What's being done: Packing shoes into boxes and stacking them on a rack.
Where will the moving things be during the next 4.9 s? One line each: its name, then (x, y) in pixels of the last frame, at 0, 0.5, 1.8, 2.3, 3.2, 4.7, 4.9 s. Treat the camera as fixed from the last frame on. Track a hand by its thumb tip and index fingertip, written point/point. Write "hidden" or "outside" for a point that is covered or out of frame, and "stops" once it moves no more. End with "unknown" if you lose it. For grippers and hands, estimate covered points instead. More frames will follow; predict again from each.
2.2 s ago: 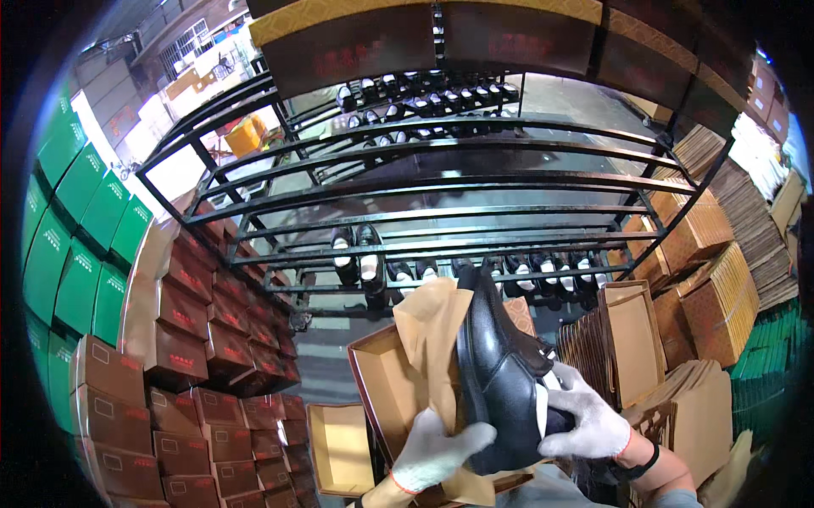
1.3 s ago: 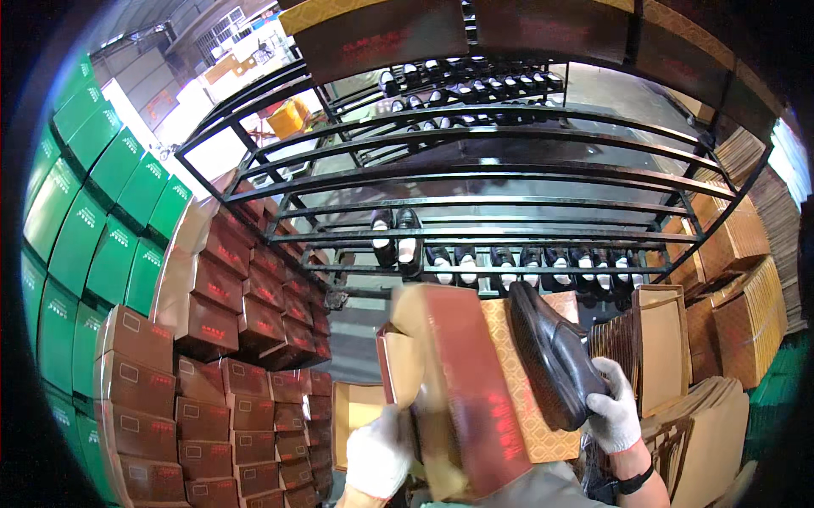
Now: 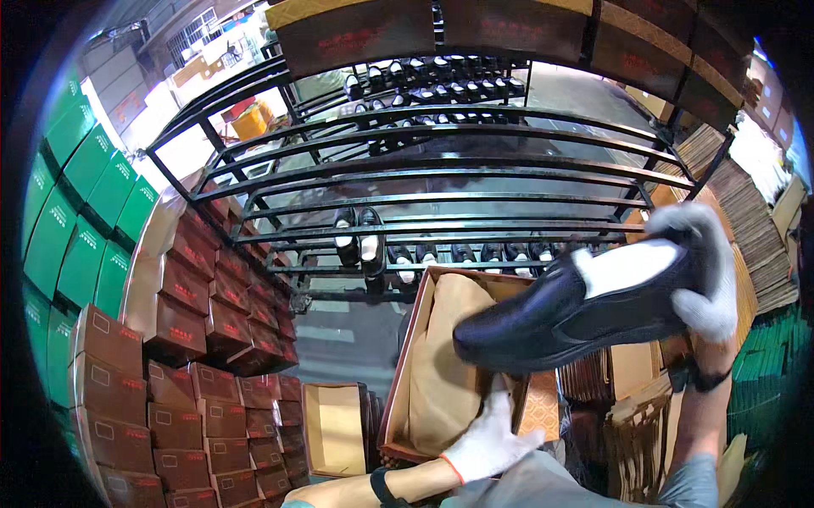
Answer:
brown shoebox: (458, 366) (457, 366) (457, 365) (472, 356) (457, 370) hidden hidden
brown wrapping paper: (445, 368) (443, 347) (446, 342) (443, 320) (431, 388) hidden hidden
black leather shoe: (579, 305) (504, 350) (511, 343) (503, 374) (494, 369) hidden hidden
gold patterned box lid: (633, 368) (633, 368) (633, 368) (633, 368) (633, 324) (538, 332) (597, 433)
left hand: (540, 429)/(498, 375) (459, 405)/(442, 360) (449, 415)/(427, 346) (450, 403)/(465, 354) (426, 348)/(435, 318) (464, 258)/(453, 242) (366, 93)/(372, 82)
right hand: (680, 307)/(663, 226) (526, 317)/(462, 285) (545, 304)/(477, 274) (503, 313)/(492, 302) (664, 355)/(665, 358) (577, 365)/(568, 304) (584, 417)/(570, 318)

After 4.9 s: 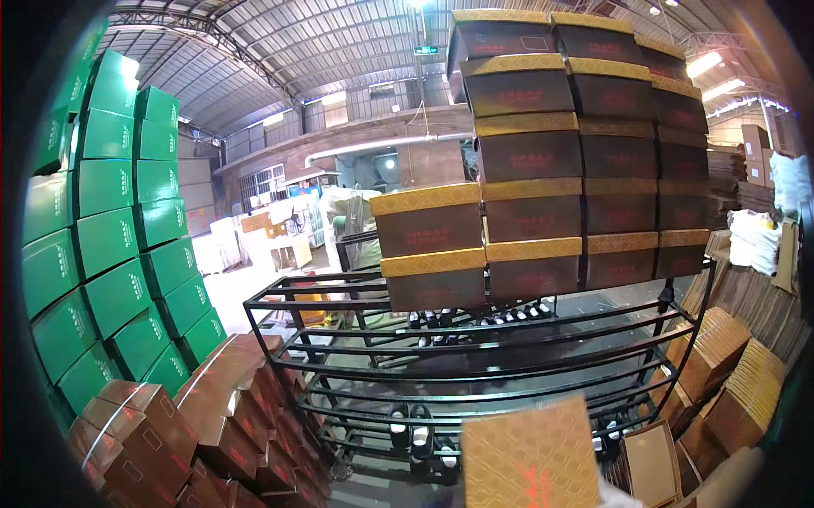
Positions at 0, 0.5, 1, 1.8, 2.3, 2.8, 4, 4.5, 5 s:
gold patterned box lid: (529, 460) (395, 68) hidden hidden hidden hidden hidden hidden hidden
brown shoebox: outside outside outside outside (488, 484) hidden hidden hidden (487, 470)
brown wrapping paper: hidden hidden hidden hidden (570, 486) (507, 503) outside (503, 476) (536, 484)
black leather shoe: (399, 427) (399, 427) (399, 427) (399, 427) (399, 427) (403, 417) (367, 458) outside outside
black leather shoe: (421, 433) (421, 433) (421, 433) (421, 433) (421, 433) (429, 421) (408, 479) outside outside
left hand: (435, 337)/(437, 325) (335, 131)/(350, 136) (378, 397)/(363, 368) outside (528, 507)/(526, 501) outside outside outside outside
right hand: outside/(574, 465) (450, 47)/(437, 66) (662, 392)/(661, 375) (719, 486)/(715, 489) (537, 446)/(534, 447) (422, 435)/(415, 428) (395, 467)/(405, 474) (520, 497)/(515, 468) outside/(525, 505)

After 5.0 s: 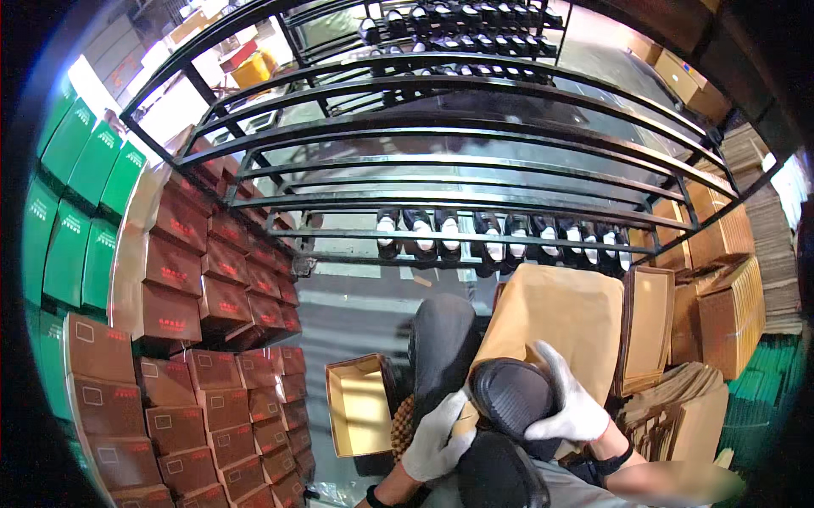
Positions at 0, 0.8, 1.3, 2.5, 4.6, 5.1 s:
brown shoebox: (499, 305) (541, 367) (563, 352) (588, 368) hidden hidden
brown wrapping paper: (557, 330) (460, 357) (484, 353) (527, 401) hidden hidden
black leather shoe: (499, 476) (499, 476) (565, 406) (569, 358) hidden hidden
black leather shoe: (515, 400) (523, 365) (525, 330) hidden hidden hidden
left hand: (469, 419)/(468, 384) (416, 419)/(408, 394) (480, 398)/(480, 372) (545, 360)/(553, 321) unknown
right hand: (523, 438)/(535, 354) (551, 397)/(566, 352) (545, 454)/(561, 386) (630, 360)/(632, 360) unknown

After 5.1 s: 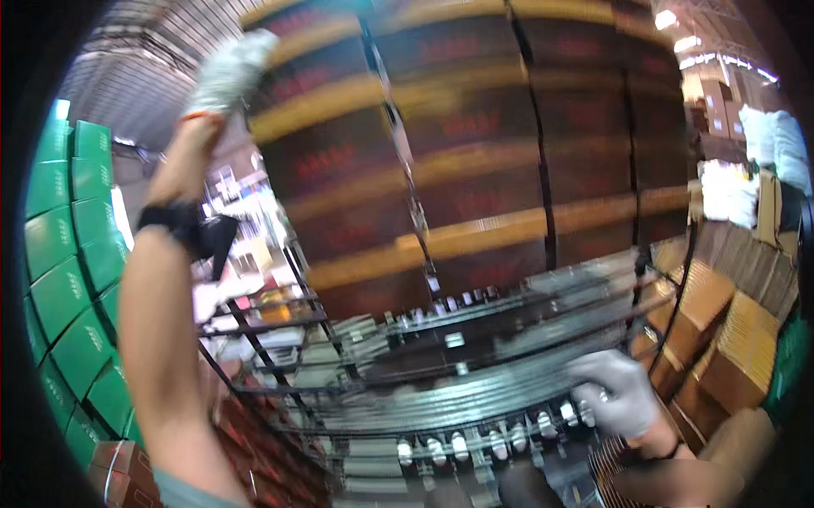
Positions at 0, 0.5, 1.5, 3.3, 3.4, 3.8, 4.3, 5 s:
brown shoebox: hidden outside (500, 488) hidden hidden hidden outside (535, 507)
brown wrapping paper: hidden hidden (624, 463) (476, 499) (486, 502) outside (524, 507) (525, 507)
black leather shoe: (631, 400) (631, 400) (631, 400) (606, 427) (579, 442) (607, 468) (615, 459) (558, 498)
left hand: (277, 55)/(277, 50) outside outside/(544, 507) outside outside outside outside outside/(535, 498)
right hand: (599, 391)/(592, 372) (722, 491)/(726, 491) (571, 461)/(564, 459) (631, 429)/(637, 430) (568, 440)/(580, 447) (612, 480)/(605, 483) (615, 507)/(619, 478) (600, 452)/(608, 433)

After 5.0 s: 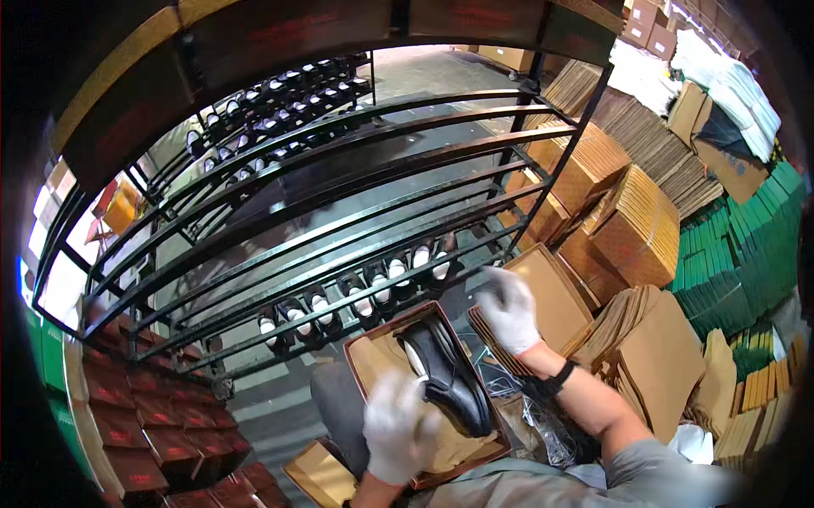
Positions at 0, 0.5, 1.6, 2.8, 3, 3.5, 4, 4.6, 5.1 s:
brown shoebox: (426, 396) (433, 394) (399, 420) (463, 354) stops
gold patterned box lid: (549, 295) (561, 275) (422, 406) hidden hidden hidden hidden hidden (454, 341)
brown shoebox: (320, 474) (320, 474) (301, 473) (452, 390) (384, 339) hidden hidden hidden (383, 399)
brown wrapping paper: hidden hidden hidden (621, 349) (465, 381) (295, 390) (309, 389) (363, 403) (371, 375)
black leather shoe: (441, 259) (441, 259) (441, 259) (441, 259) (441, 259) (429, 252) (445, 280) (548, 293) (476, 305)
left hand: (445, 416)/(420, 384) (409, 431)/(379, 398) (339, 393)/(327, 389) (566, 422)/(549, 362) (403, 408)/(386, 374) (311, 462)/(298, 466) (307, 455)/(299, 459) (264, 453)/(281, 438) (444, 390)/(414, 375)
right hand: (486, 309)/(491, 285) (604, 310)/(588, 312) (454, 359)/(452, 327) (603, 314)/(589, 321) (504, 243)/(499, 247) (416, 278)/(433, 264) (436, 298)/(447, 299) (576, 340)/(547, 304) (547, 369)/(519, 279)

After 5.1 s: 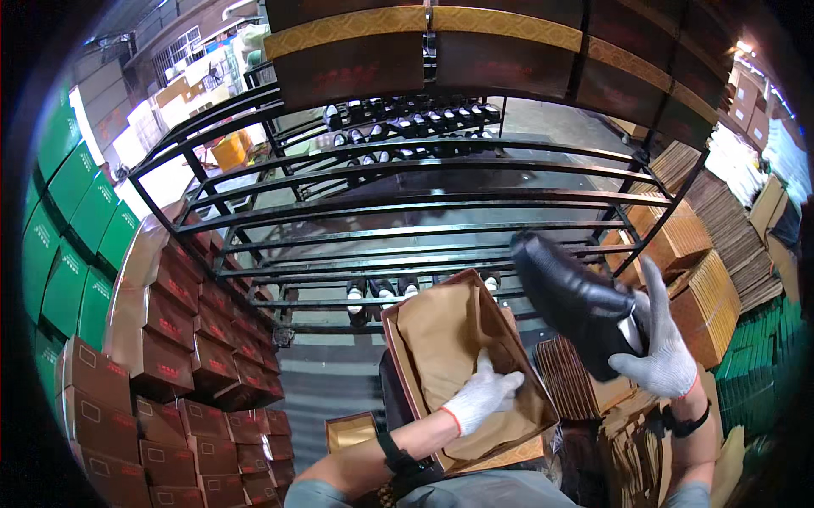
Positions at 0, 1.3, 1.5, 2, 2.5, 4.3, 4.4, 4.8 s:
brown shoebox: (515, 457) (515, 457) (515, 457) (493, 433) (470, 406) hidden hidden hidden
brown shoebox: (468, 371) (498, 374) (497, 374) (531, 368) (527, 373) hidden hidden hidden
brown wrapping paper: (455, 356) (474, 395) (474, 395) hidden hidden hidden hidden hidden
black leather shoe: (579, 302) (510, 356) (510, 356) hidden hidden hidden hidden hidden
gold patterned box lid: hidden (626, 328) (655, 310) (531, 371) (532, 349) hidden hidden hidden
brown shoebox: (351, 434) (351, 434) (351, 434) (351, 434) (351, 434) (357, 432) (357, 432) (382, 339)
left hand: (518, 381)/(492, 367) (453, 420)/(411, 386) (448, 421)/(409, 387) (491, 374)/(454, 326) (486, 316)/(470, 291) (360, 446)/(355, 440) (367, 441)/(358, 435) (355, 423)/(359, 405)
right hand: (616, 360)/(613, 288) (621, 374)/(629, 372) (653, 356)/(666, 352) (579, 359)/(572, 295) (575, 336)/(580, 283) (670, 428)/(674, 428) (674, 433)/(676, 436) (685, 417)/(682, 422)

